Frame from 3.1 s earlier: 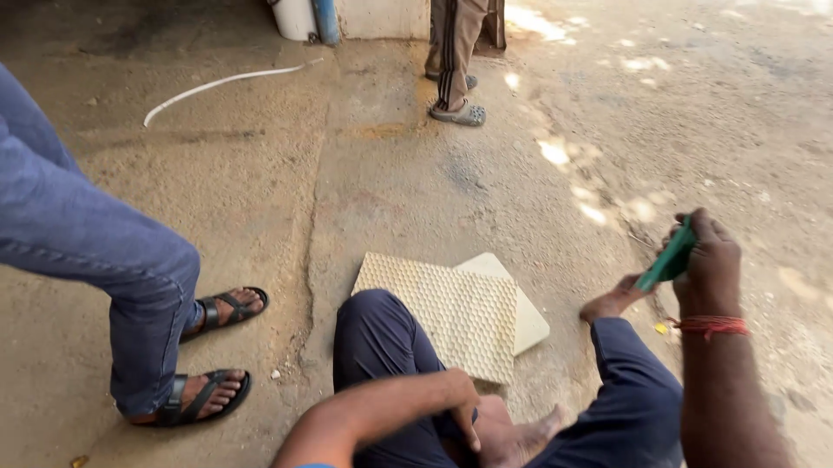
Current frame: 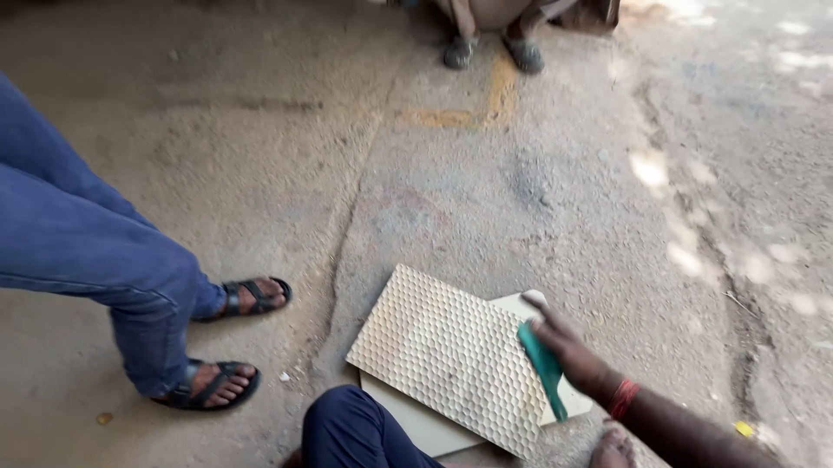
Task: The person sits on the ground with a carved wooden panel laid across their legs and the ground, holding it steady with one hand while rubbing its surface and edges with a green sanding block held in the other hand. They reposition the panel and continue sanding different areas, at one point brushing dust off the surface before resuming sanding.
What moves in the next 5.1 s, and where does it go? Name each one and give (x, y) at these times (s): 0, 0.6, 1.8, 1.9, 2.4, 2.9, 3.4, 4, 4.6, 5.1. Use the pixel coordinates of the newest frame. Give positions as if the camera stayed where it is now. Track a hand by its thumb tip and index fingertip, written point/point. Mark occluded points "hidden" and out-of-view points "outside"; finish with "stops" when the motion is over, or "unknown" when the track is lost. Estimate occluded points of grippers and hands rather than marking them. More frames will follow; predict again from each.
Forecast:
green sanding block: (541, 367) (546, 414) (552, 437) (552, 437) (558, 438) (557, 437) (552, 435) (560, 437) (564, 437) (565, 432)
left hand: (288, 450)/(291, 442) (301, 336)/(317, 326) (317, 326)/(331, 317) (317, 325)/(332, 316) (426, 371)/(406, 338) outside outside/(533, 465) outside outside outside/(529, 451)
right hand: (533, 324)/(526, 297) (516, 382)/(507, 339) (511, 416)/(500, 370) (511, 416)/(500, 370) (512, 427)/(503, 378) (516, 430)/(512, 386) (512, 434)/(504, 394) (521, 439)/(512, 398) (523, 436)/(516, 398) (525, 435)/(516, 392)

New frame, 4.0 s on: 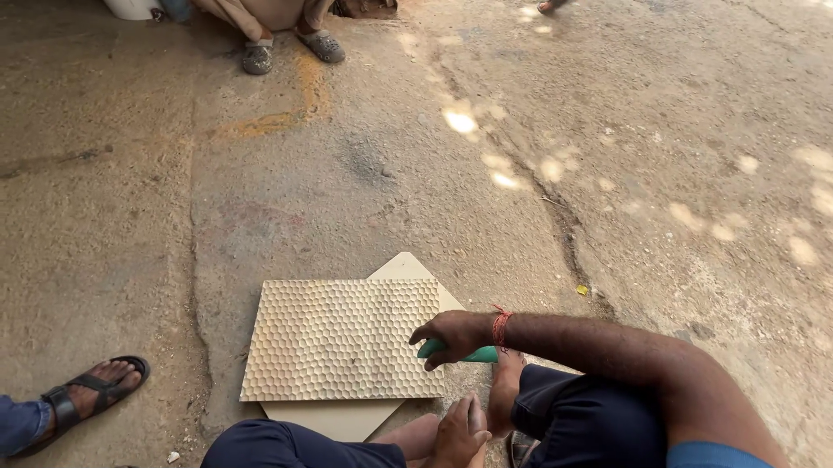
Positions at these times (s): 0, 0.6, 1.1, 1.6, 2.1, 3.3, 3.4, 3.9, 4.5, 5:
left hand: (490, 436)/(469, 392) (489, 430)/(462, 401) (471, 400)/(452, 383) (480, 412)/(465, 391) (482, 415)/(466, 394) (489, 437)/(466, 387) (490, 434)/(464, 386) (485, 438)/(462, 396) (488, 426)/(469, 380) (486, 436)/(459, 409)

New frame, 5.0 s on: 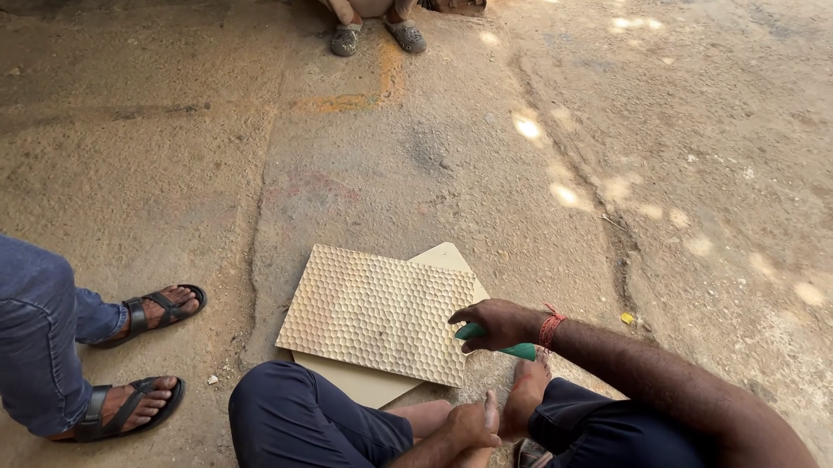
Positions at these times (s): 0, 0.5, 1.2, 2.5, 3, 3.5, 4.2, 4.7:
green sanding block: (497, 343) (501, 344) (489, 348) (504, 349) (506, 326) (499, 315) (548, 228) (507, 291)
left hand: (500, 448)/(477, 415) (510, 452)/(517, 420) (523, 428)/(513, 446) (453, 396)/(440, 369) (452, 370)/(439, 345) (415, 329)/(390, 325) (352, 311)/(336, 317) (357, 313)/(354, 311)
right hand: (465, 353)/(450, 322) (469, 353)/(453, 322) (460, 363)/(441, 332) (474, 362)/(455, 332) (484, 336)/(468, 317) (500, 330)/(480, 306) (545, 198)/(551, 186) (487, 280)/(470, 255)

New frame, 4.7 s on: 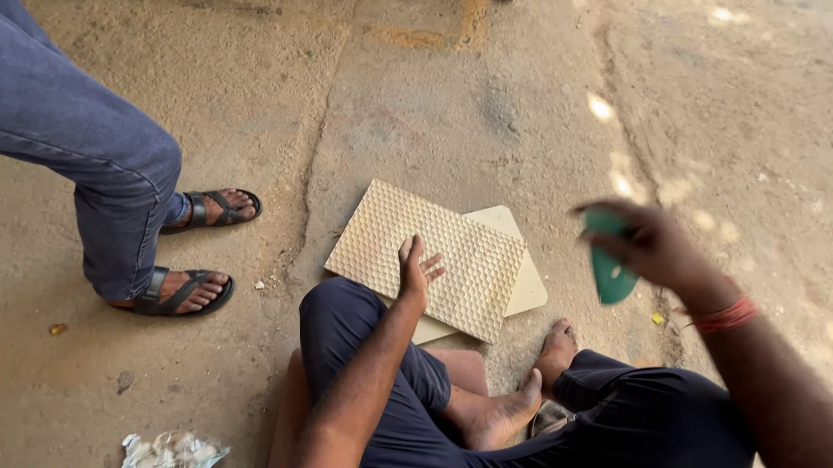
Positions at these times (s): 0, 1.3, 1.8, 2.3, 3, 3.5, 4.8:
honeycomb-carved wooden panel: (429, 259) (427, 253) (422, 243) (429, 253) (420, 258) (420, 258) (438, 258)
green sanding block: (609, 256) (589, 234) (602, 245) (589, 288) (583, 297) (595, 301) (528, 334)
left hand: (417, 240)/(407, 239) (460, 332)/(475, 281) (480, 312)/(478, 258) (440, 295)/(432, 262) (457, 280)/(440, 230) (449, 292)/(441, 255) (446, 301)/(444, 255)
right hand: (593, 240)/(581, 212) (582, 220)/(575, 199) (584, 240)/(575, 220) (562, 287)/(556, 267) (561, 282)/(553, 267) (570, 289)/(561, 269) (520, 310)/(528, 305)

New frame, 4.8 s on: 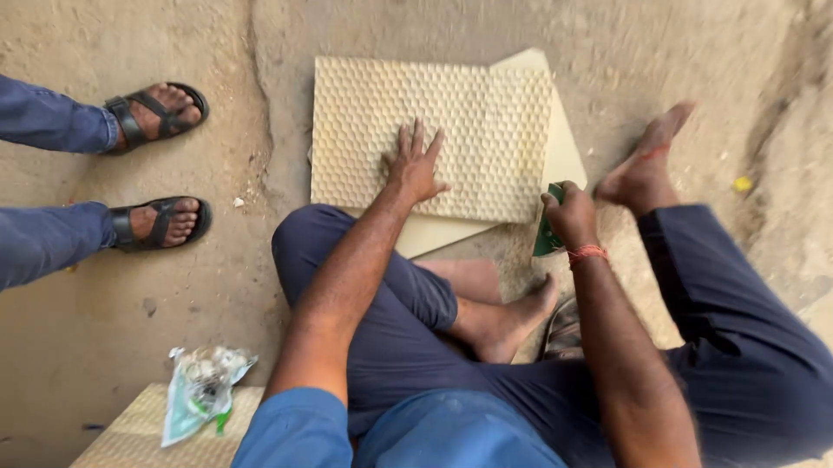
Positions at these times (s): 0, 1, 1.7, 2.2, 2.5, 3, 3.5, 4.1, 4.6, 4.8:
honeycomb-carved wooden panel: (429, 139) (416, 136) (401, 126) (400, 128) (398, 132) (401, 129) (397, 132) (397, 133) (389, 133) (390, 129)
green sanding block: (549, 224) (528, 222) (507, 204) (502, 190) (505, 193) (511, 199) (516, 205) hidden hidden hidden
left hand: (446, 192)/(439, 130) (442, 209)/(417, 131) (468, 211)/(451, 128) (470, 213)/(452, 131) (469, 213)/(451, 132) (468, 211)/(450, 130) (466, 211)/(448, 130) (465, 211)/(449, 129) (459, 203)/(440, 123) (458, 206)/(441, 125)
right hand: (541, 195)/(552, 185) (522, 196)/(531, 188) (496, 177)/(509, 183) (489, 183)/(504, 190) (490, 184)/(504, 188) (490, 181)/(504, 184) (493, 179)/(505, 183) (499, 167)/(517, 169) (494, 157)/(507, 160) (490, 158)/(503, 160)

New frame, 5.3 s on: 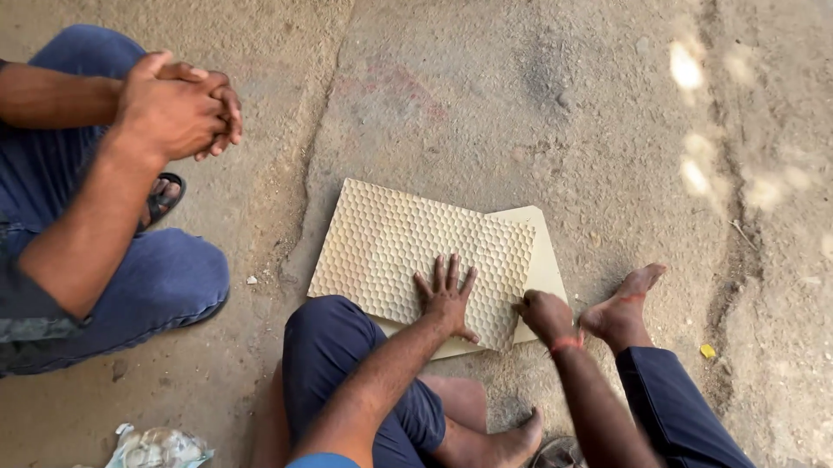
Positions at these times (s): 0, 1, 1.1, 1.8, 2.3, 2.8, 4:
green sanding block: hidden (536, 347) (541, 340) (541, 338) (543, 339) (546, 339) (545, 330)

